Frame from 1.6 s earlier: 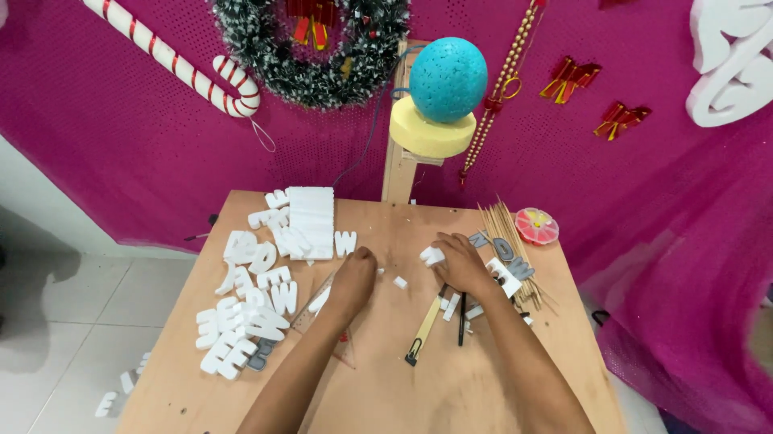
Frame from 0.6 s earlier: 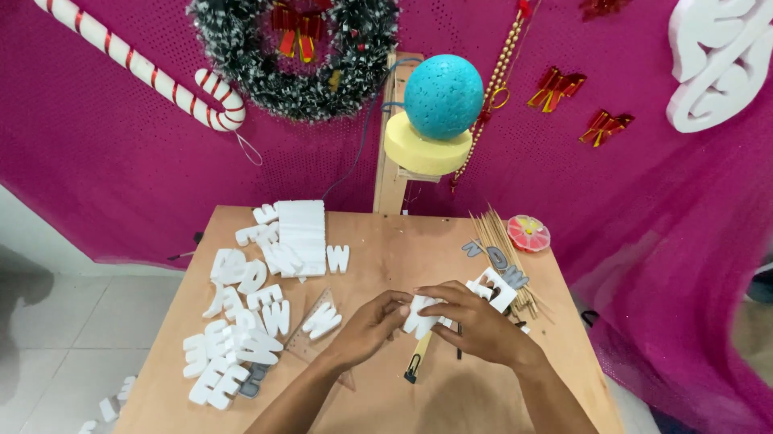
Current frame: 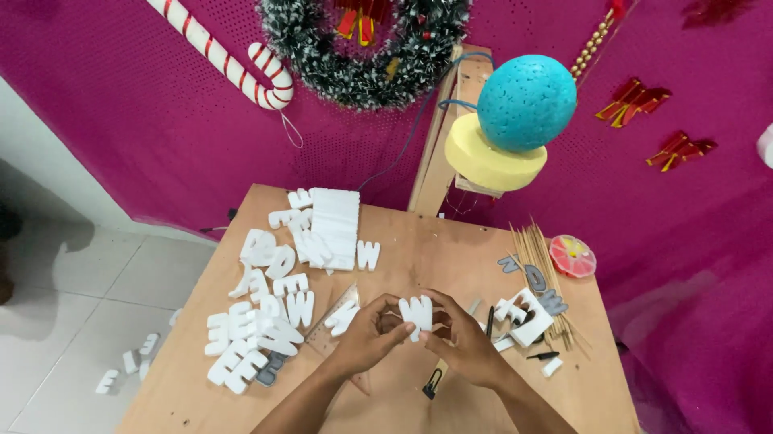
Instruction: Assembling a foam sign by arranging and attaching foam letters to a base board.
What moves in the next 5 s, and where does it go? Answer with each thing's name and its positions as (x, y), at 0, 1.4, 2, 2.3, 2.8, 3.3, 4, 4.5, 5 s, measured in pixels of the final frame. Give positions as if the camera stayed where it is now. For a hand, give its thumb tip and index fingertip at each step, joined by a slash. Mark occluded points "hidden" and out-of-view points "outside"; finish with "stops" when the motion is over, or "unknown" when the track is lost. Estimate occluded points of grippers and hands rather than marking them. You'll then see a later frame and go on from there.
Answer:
white foam letter W: (415, 316) (464, 284) (441, 272) (434, 267) (434, 270) (435, 274) (435, 276) stops
left hand: (415, 324)/(412, 312) (415, 327)/(418, 313) (433, 366)/(449, 360) (432, 359)/(439, 357) stops
right hand: (419, 334)/(420, 292) (467, 304)/(463, 266) (440, 283)/(435, 260) (435, 279)/(427, 256) (435, 282)/(428, 259) (436, 286)/(429, 261) (434, 289)/(430, 264) (433, 292)/(429, 267) (437, 296)/(428, 270)

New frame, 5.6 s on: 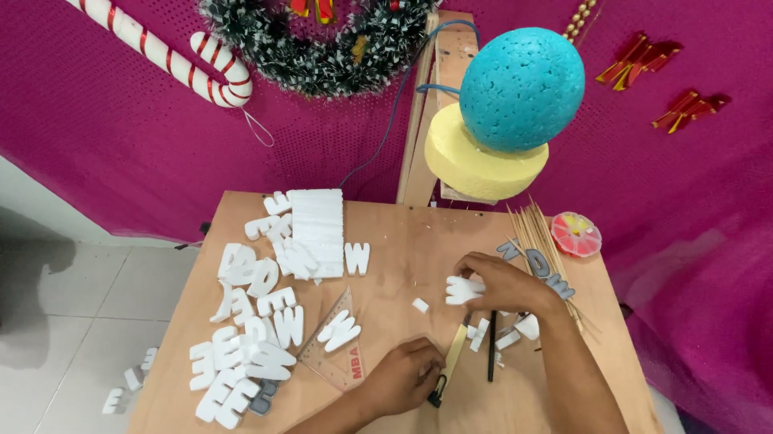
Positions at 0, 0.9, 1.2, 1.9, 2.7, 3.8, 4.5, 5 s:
white foam letter W: (464, 291) (409, 315) (407, 316) (413, 324) (431, 340) (435, 343) (434, 267) (428, 268)
left hand: (435, 368)/(441, 368) (399, 309)/(402, 299) (399, 314)/(398, 306) (407, 322)/(402, 310) (420, 337)/(425, 316) (423, 343)/(421, 319) (390, 329)/(388, 299) (392, 282)/(394, 250)
right hand: (471, 307)/(456, 280) (458, 341)/(458, 328) (479, 344)/(470, 338) (439, 353)/(445, 328) (450, 352)/(444, 320) (447, 348)/(448, 316) (435, 269)/(440, 251) (431, 272)/(427, 255)

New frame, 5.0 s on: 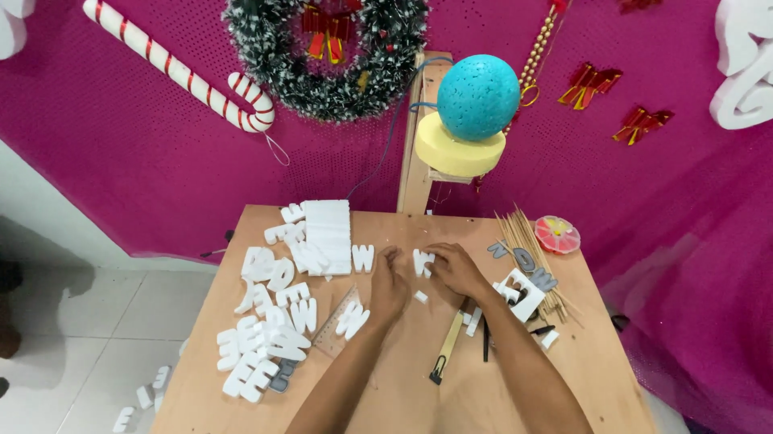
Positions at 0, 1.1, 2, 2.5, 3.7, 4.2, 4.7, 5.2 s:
left hand: (393, 274)/(393, 246) (403, 276)/(410, 254) stops

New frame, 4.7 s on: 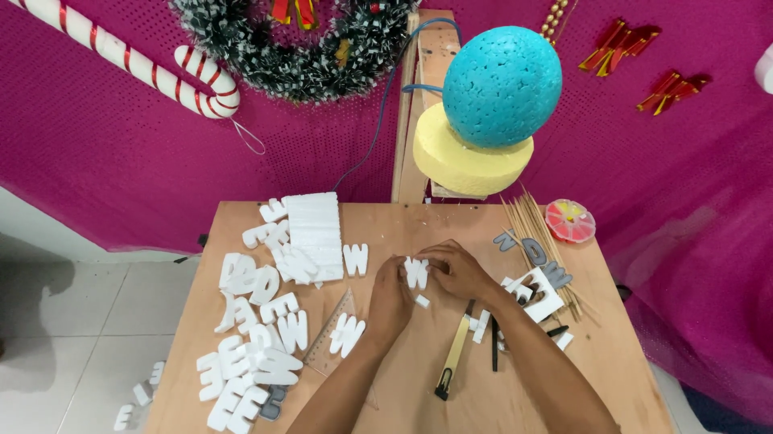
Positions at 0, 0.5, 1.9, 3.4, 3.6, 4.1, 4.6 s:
white foam letter W: (415, 272) (415, 274) (414, 275) (413, 260) (415, 253) (445, 232) (485, 288)
left hand: (399, 281)/(405, 260) (402, 282)/(406, 261) (401, 283)/(404, 260) (401, 288)/(405, 262) (403, 287)/(405, 258) (391, 283)/(396, 253) (419, 331)/(413, 317)
right hand: (430, 269)/(417, 258) (429, 270)/(416, 260) (427, 279)/(416, 261) (428, 265)/(415, 257) (430, 262)/(415, 249) (451, 253)/(449, 221) (480, 310)/(510, 285)

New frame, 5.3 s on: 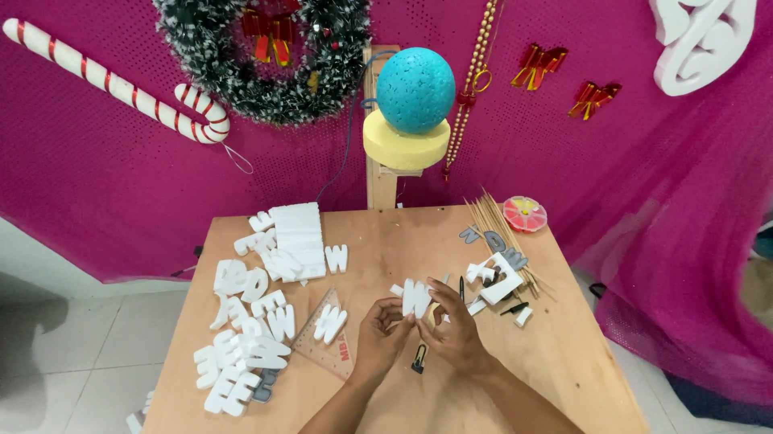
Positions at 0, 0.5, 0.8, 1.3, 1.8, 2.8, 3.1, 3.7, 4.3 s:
white foam letter W: (417, 298) (446, 280) (424, 293) (423, 293) (437, 285) (399, 295) (379, 274) (379, 297) (369, 282)
left hand: (413, 315)/(406, 303) (390, 318)/(402, 305) (412, 319)/(406, 302) (411, 317)/(411, 320) (372, 300)/(379, 318) (392, 295)/(398, 288) (377, 284)/(372, 276) (364, 305)/(368, 306) (357, 293)/(360, 293)
right hand: (419, 321)/(430, 291) (443, 304)/(463, 274) (425, 316)/(443, 286) (425, 316)/(445, 288) (437, 305)/(455, 281) (407, 316)/(410, 282) (386, 294)/(387, 264) (382, 284)/(376, 279) (385, 291)/(379, 269)

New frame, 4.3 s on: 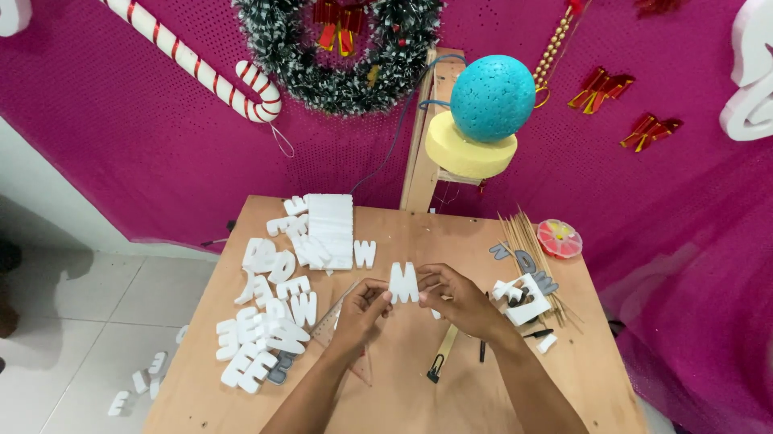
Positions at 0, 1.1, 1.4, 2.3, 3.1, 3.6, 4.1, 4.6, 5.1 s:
white foam letter W: (403, 283) (468, 267) (461, 269) (437, 261) (431, 259) stops
white foam letter W: (364, 253) (364, 253) (364, 253) (364, 253) (364, 253) (396, 241) (403, 236) (391, 239) (390, 241)
left hand: (389, 293)/(391, 293) (404, 307)/(412, 312) (411, 312)/(416, 317) (392, 308)/(395, 299) (397, 312)/(397, 297) (399, 279)/(406, 267) (401, 275)/(399, 249) (377, 265)/(380, 254) (377, 265)/(380, 250)
right hand: (420, 295)/(414, 272) (465, 281)/(468, 267) (461, 285)/(461, 262) (440, 279)/(441, 251) (441, 266)/(434, 251) (437, 265)/(430, 252) (437, 264)/(430, 251) (433, 268)/(430, 250) (457, 248)/(447, 237)

